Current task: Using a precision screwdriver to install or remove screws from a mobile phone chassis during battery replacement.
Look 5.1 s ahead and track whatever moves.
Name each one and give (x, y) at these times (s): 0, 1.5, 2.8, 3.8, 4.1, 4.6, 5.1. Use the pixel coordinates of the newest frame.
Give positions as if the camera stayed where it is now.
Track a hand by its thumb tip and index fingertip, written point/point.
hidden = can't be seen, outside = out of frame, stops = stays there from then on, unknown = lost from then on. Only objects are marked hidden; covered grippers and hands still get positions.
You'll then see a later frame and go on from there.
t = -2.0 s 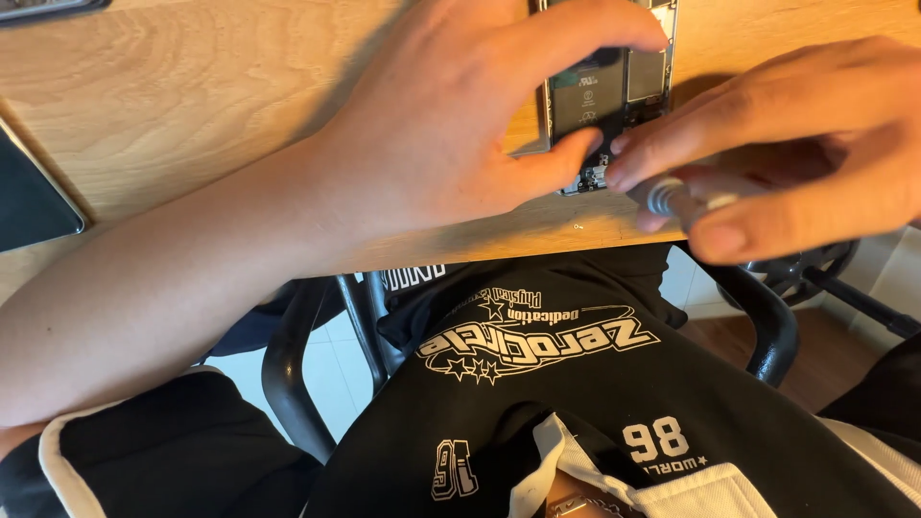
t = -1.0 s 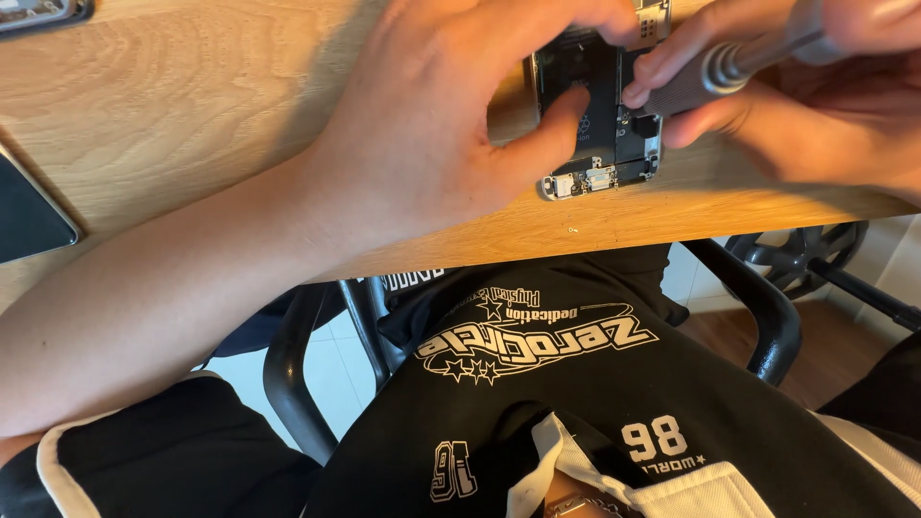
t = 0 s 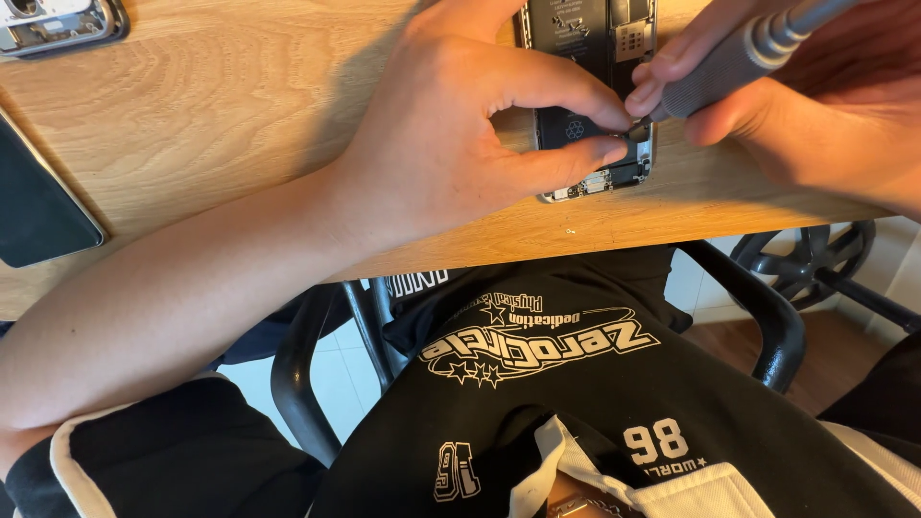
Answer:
gray precision screwdriver: (763, 48) (778, 53) (789, 75) (782, 80) (791, 81) stops
left hand: (630, 136)/(624, 120) (623, 137)/(626, 122) (627, 141)/(628, 131) (624, 141)/(635, 137) (629, 157)/(626, 131) (631, 146)/(625, 135) (626, 145)/(629, 137)
right hand: (673, 107)/(674, 79) (699, 126)/(683, 80) (704, 150)/(684, 87) (691, 149)/(679, 98) (701, 150)/(686, 93) stops

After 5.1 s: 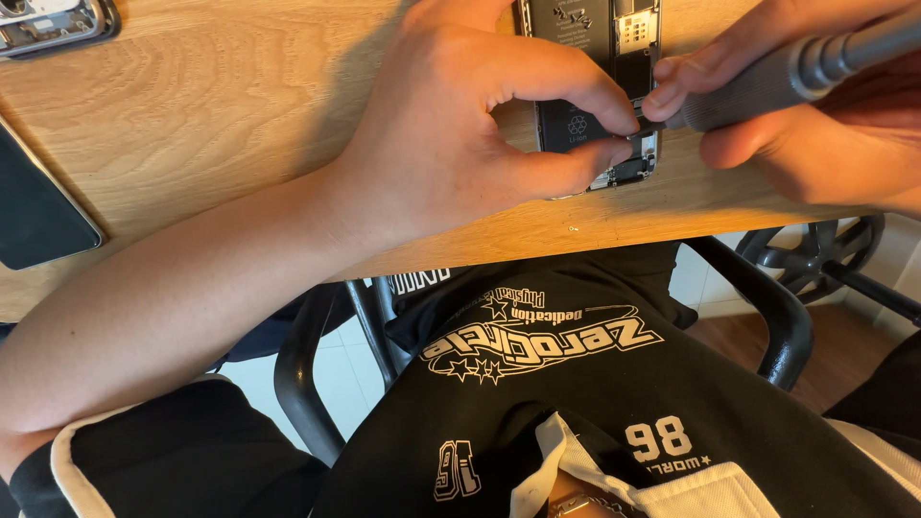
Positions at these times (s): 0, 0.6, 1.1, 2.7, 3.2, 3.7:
gray precision screwdriver: (806, 70) (807, 78) (789, 91) hidden hidden (656, 251)
right hand: (708, 142)/(689, 87) (718, 147)/(703, 92) (696, 160)/(668, 108) unknown

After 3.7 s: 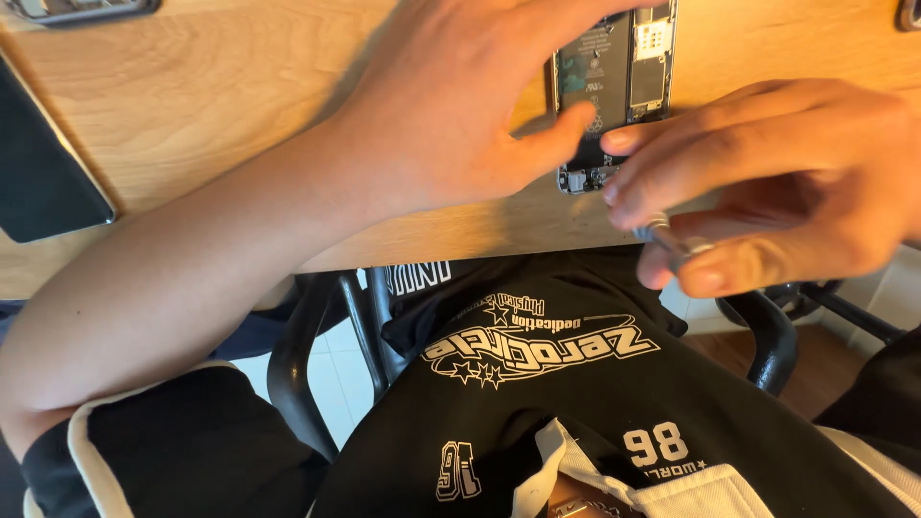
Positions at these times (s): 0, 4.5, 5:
gray precision screwdriver: (662, 236) (600, 221) (665, 87)
left hand: (584, 107)/outside (566, 61)/outside (556, 28)/outside
right hand: (682, 265)/(636, 238) (615, 244)/(594, 246) unknown

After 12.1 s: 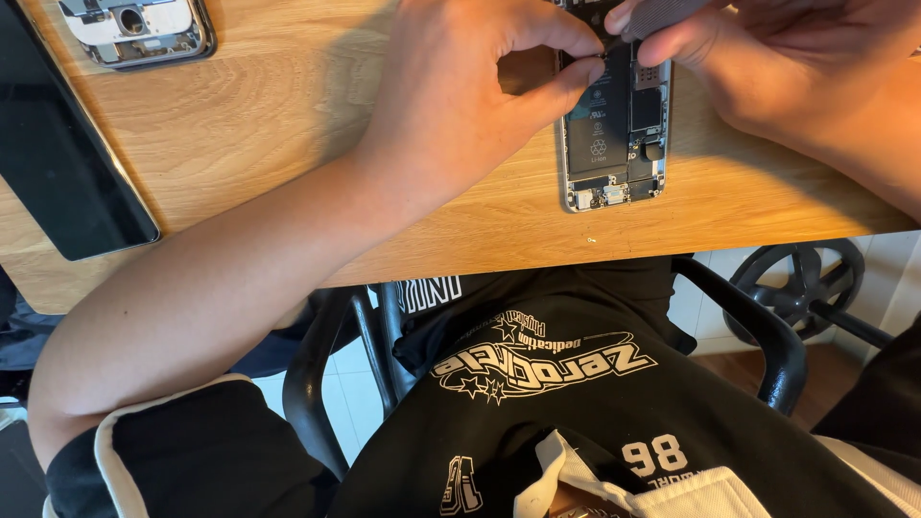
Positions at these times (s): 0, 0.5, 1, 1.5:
gray precision screwdriver: (662, 13) (691, 23) (725, 34) (707, 119)
left hand: (599, 65)/(602, 59) (601, 66)/(605, 60) (598, 100)/(595, 45) (605, 151)/(642, 5)

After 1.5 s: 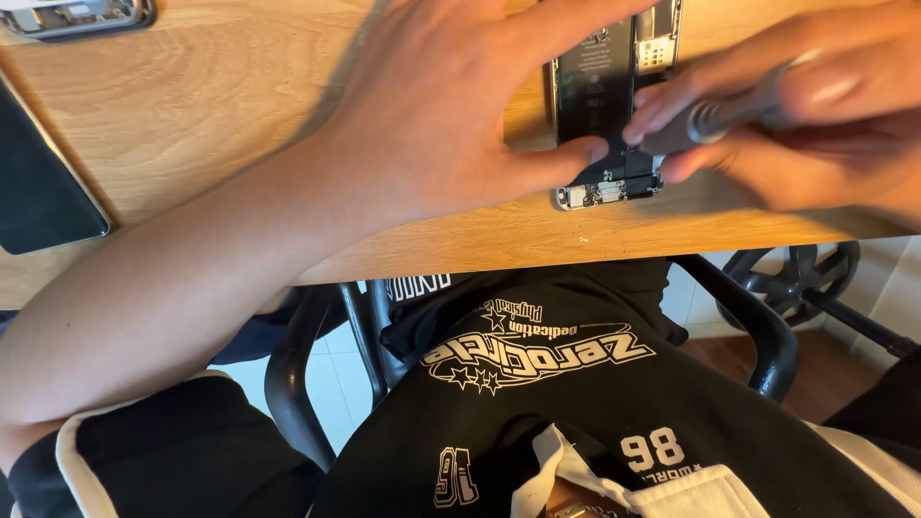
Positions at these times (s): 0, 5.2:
gray precision screwdriver: (715, 118) (744, 41)
left hand: (602, 148)/outside (614, 133)/(640, 24)
right hand: (704, 164)/(706, 103) (688, 112)/(667, 77)

